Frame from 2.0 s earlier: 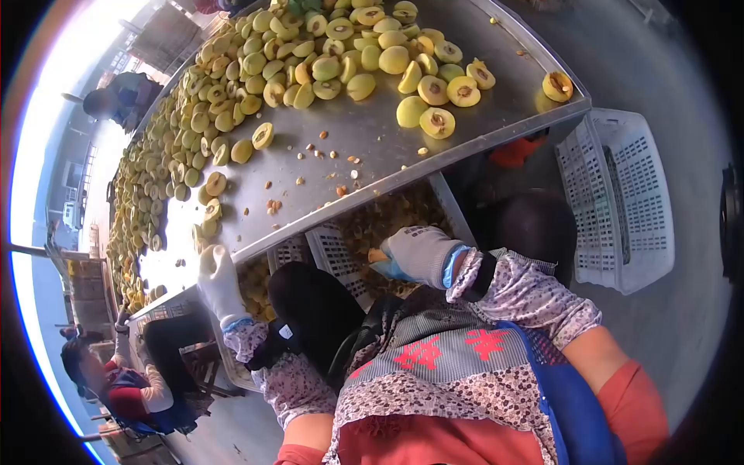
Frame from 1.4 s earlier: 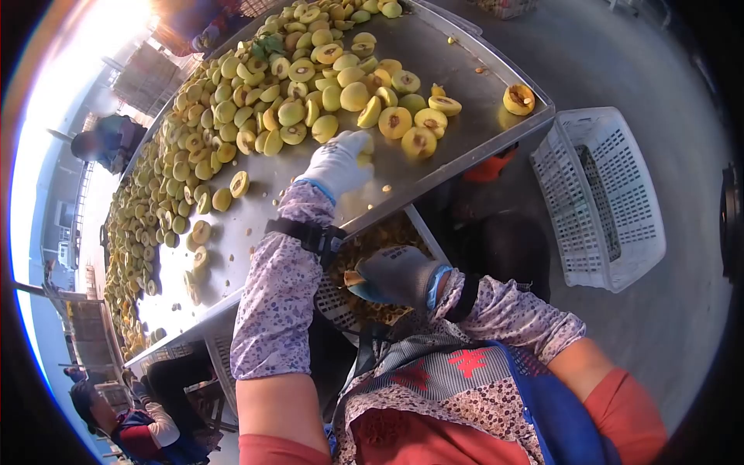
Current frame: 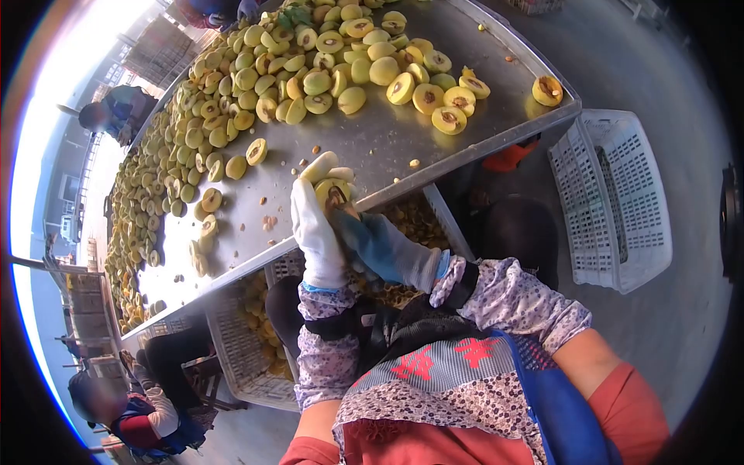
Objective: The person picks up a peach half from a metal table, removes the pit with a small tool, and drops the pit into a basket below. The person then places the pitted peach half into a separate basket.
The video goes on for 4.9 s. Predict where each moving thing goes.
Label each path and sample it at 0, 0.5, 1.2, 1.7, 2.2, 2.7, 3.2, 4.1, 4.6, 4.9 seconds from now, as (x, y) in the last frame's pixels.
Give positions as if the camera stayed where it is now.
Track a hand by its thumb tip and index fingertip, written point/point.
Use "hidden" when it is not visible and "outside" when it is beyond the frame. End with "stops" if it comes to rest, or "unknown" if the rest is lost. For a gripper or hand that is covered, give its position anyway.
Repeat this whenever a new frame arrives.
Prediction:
small pitting tool: (346, 209) (349, 208) (344, 220) (333, 229) (331, 235) (358, 255) (348, 237) (329, 204) (323, 219) (327, 217)
yellow-green peach half: (334, 195) (334, 199) (332, 208) (331, 218) (331, 222) (224, 301) hidden hidden hidden hidden
yellow peach half: (257, 151) (257, 151) (257, 151) (257, 151) (257, 151) (257, 151) (257, 151) (293, 198) (302, 207) (303, 203)
left hand: (296, 182)/(326, 162) (299, 189)/(314, 158) (300, 187)/(314, 154) (299, 186)/(326, 172) (296, 195)/(323, 170) (204, 284)/(203, 270) (236, 152)/(218, 148) (261, 181)/(289, 165) (279, 187)/(301, 178) (273, 186)/(300, 175)
right hand: (330, 220)/(338, 245) (336, 218)/(341, 232) (333, 226)/(340, 262) (332, 242)/(336, 273) (333, 241)/(354, 282) (363, 267)/(372, 253) (349, 252)/(356, 233) (316, 226)/(331, 215) (307, 229)/(320, 225) (310, 230)/(322, 231)

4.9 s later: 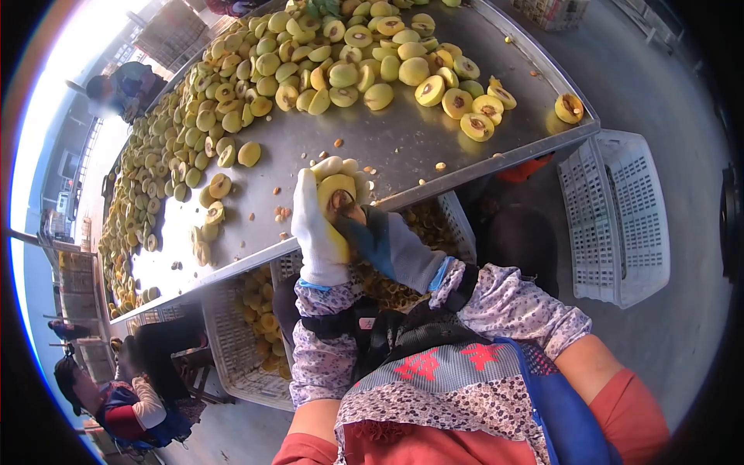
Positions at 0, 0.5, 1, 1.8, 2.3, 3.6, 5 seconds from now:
small pitting tool: (353, 213) (355, 217) (358, 210) (357, 215) (358, 217) (344, 231) (342, 210)
yellow peach half: (337, 195) (341, 201) (332, 195) (341, 199) (344, 202) (338, 213) hidden
yellow peach half: (249, 153) (249, 153) (249, 153) (249, 153) (249, 153) (249, 153) (278, 176)
left hand: (305, 174)/(333, 166) (323, 177)/(337, 171) (294, 175)/(335, 158) (300, 171)/(349, 168) (311, 171)/(351, 170) (302, 175)/(334, 188) (249, 157)/(280, 150)
right hand: (337, 224)/(344, 227) (340, 229)/(343, 231) (346, 217)/(352, 217) (346, 224)/(358, 215) (348, 224)/(363, 222) (343, 240)/(362, 290) (331, 222)/(338, 214)

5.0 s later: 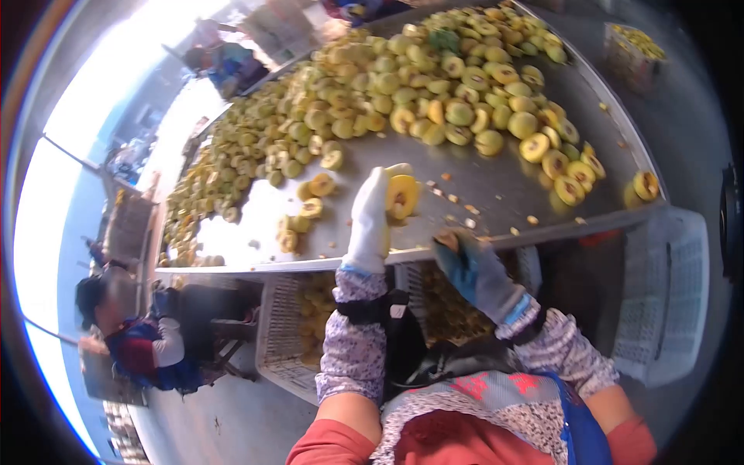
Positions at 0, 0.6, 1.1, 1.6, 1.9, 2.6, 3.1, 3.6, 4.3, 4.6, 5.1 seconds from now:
small pitting tool: (448, 241) (449, 242) (445, 251) (446, 262) (461, 287) (557, 227) (570, 214) (548, 204) (526, 186) (535, 176) (570, 191)
yellow peach half: (401, 196) (445, 227) (449, 237) (446, 238) (361, 257) hidden hidden hidden hidden hidden hidden
bunch of peach halves: (509, 114) (509, 114) (509, 114) (509, 114) (509, 114) (526, 122) (447, 169) (463, 154) (451, 161) (468, 173) (461, 177)
left hand: (377, 172)/(403, 172) (418, 201)/(446, 202) (449, 219)/(452, 223) (417, 205)/(461, 215) (330, 238)/(360, 228) (588, 119)/(584, 94) (496, 147)/(490, 133) (493, 73)/(473, 54) (429, 71)/(411, 55) (463, 123)/(459, 110) (426, 190)/(406, 184)
right hand: (437, 249)/(443, 243) (438, 256)/(444, 249) (449, 255)/(451, 298) (445, 268)/(452, 305) (454, 301)/(464, 290) (543, 229)/(536, 234) (546, 224)/(547, 218) (526, 218)/(525, 224) (506, 200)/(509, 194) (517, 182)/(508, 204) (561, 187)/(538, 211)

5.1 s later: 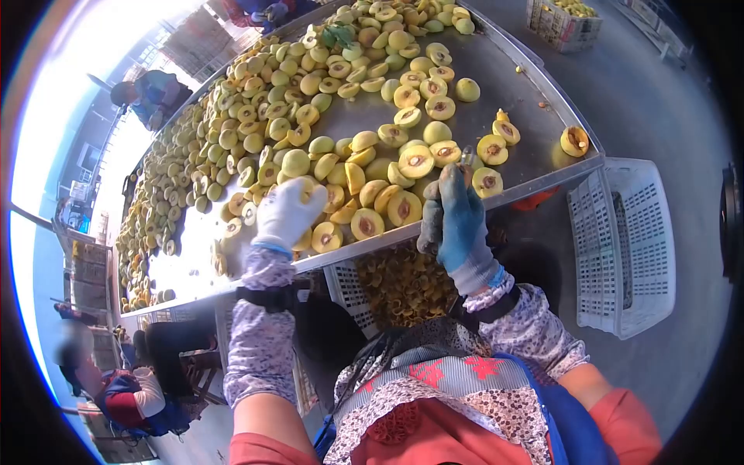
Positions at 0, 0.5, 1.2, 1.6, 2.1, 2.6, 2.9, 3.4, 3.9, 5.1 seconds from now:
small pitting tool: (466, 166) (405, 182) (336, 241) (344, 243) (345, 249) (357, 220) (357, 221) (343, 246) (335, 259) (371, 257)
yellow peach half: (307, 189) (328, 180) (316, 232) (325, 234) (330, 237) (332, 231) (320, 237) (325, 238) (327, 250) hidden
left hand: (324, 193)/(307, 190) (343, 184)/(333, 170) (277, 224)/(315, 200) (291, 223)/(324, 206) (307, 222)/(331, 209) (335, 223)/(327, 198) (289, 219)/(316, 202) (294, 221)/(315, 212) (299, 218)/(326, 228) (346, 232)/(329, 226)
right hand: (453, 165)/(433, 194) (389, 188)/(387, 215) (328, 253)/(340, 247) (344, 261)/(337, 249) (338, 258)/(338, 257) (342, 235)/(343, 227) (341, 238)/(355, 226) (339, 260)/(338, 255) (327, 267)/(336, 299) (369, 270)/(380, 257)

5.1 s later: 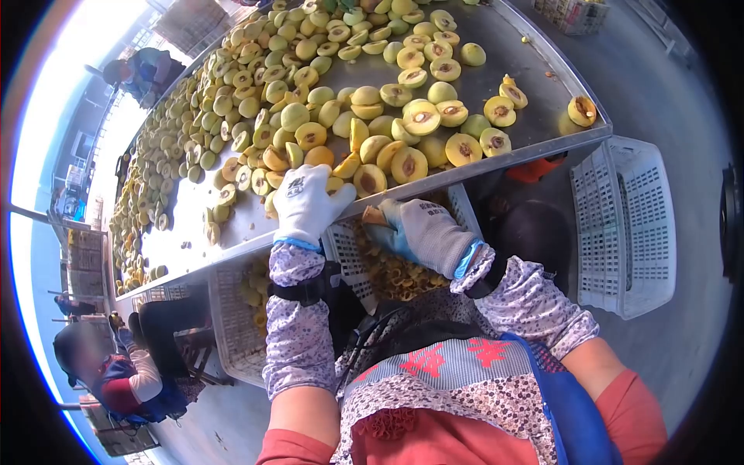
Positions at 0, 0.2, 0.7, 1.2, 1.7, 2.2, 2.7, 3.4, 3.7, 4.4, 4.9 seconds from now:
small pitting tool: (373, 216) (371, 195) (356, 193) (350, 199) (350, 208) (353, 212) (349, 214) (341, 219) (350, 249) (383, 198) (358, 197)
yellow peach half: (334, 185) (333, 182) (335, 185) (333, 188) (337, 193) (344, 195) (340, 196) (343, 206) (291, 206) hidden hidden
orange-yellow peach half: hidden hidden hidden hidden hidden (335, 160) (335, 160) (335, 160) (335, 160) (345, 152) (342, 186)
left hand: (347, 190)/(328, 185) (353, 192)/(341, 187) (308, 162)/(332, 149) (293, 169)/(328, 155) (301, 164)/(333, 162) (319, 155)/(351, 167) (303, 172)/(332, 165) (312, 168)/(342, 185) (260, 179)/(281, 179) (350, 161)/(333, 148) (325, 167)/(333, 157)
right hand: (371, 229)/(383, 217) (364, 208)/(373, 196) (348, 206)/(354, 203) (345, 221)/(338, 208) (334, 221)/(341, 226) (336, 214)/(348, 244) (333, 222)/(349, 263) (341, 224)/(359, 264) (342, 261)/(353, 257) (378, 212)/(387, 207) (352, 211)/(361, 205)

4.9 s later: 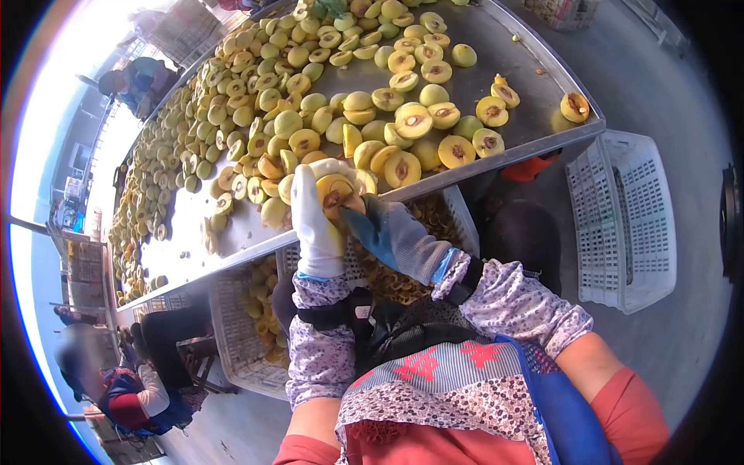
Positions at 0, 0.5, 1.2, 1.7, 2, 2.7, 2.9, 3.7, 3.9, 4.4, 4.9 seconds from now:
small pitting tool: (352, 202) (346, 214) (354, 224) (351, 222) (348, 224) (347, 229) (348, 227) (347, 228) (347, 231) (337, 230) (343, 242)
orange-yellow peach half: (335, 193) (328, 201) (339, 214) (331, 211) (336, 211) (343, 216) (342, 214) (343, 212) (346, 214) (336, 222) (334, 223)
left hand: (318, 174)/(326, 164) (299, 180)/(321, 172) (342, 206)/(340, 189) (314, 191)/(323, 186) (338, 195)/(327, 187) (331, 185)/(355, 201) (326, 185)/(354, 197) (315, 184)/(350, 195) (314, 183)/(351, 193) (308, 185)/(348, 205) (299, 184)/(327, 195)
right hand: (347, 216)/(356, 211) (340, 227)/(354, 219) (351, 237)/(356, 225) (337, 242)/(345, 231) (341, 237)/(333, 232) (338, 237)/(356, 280) (336, 233)/(354, 269) (337, 228)/(350, 278) (336, 232)/(347, 271) (343, 230)/(361, 275) (336, 253)/(356, 285)

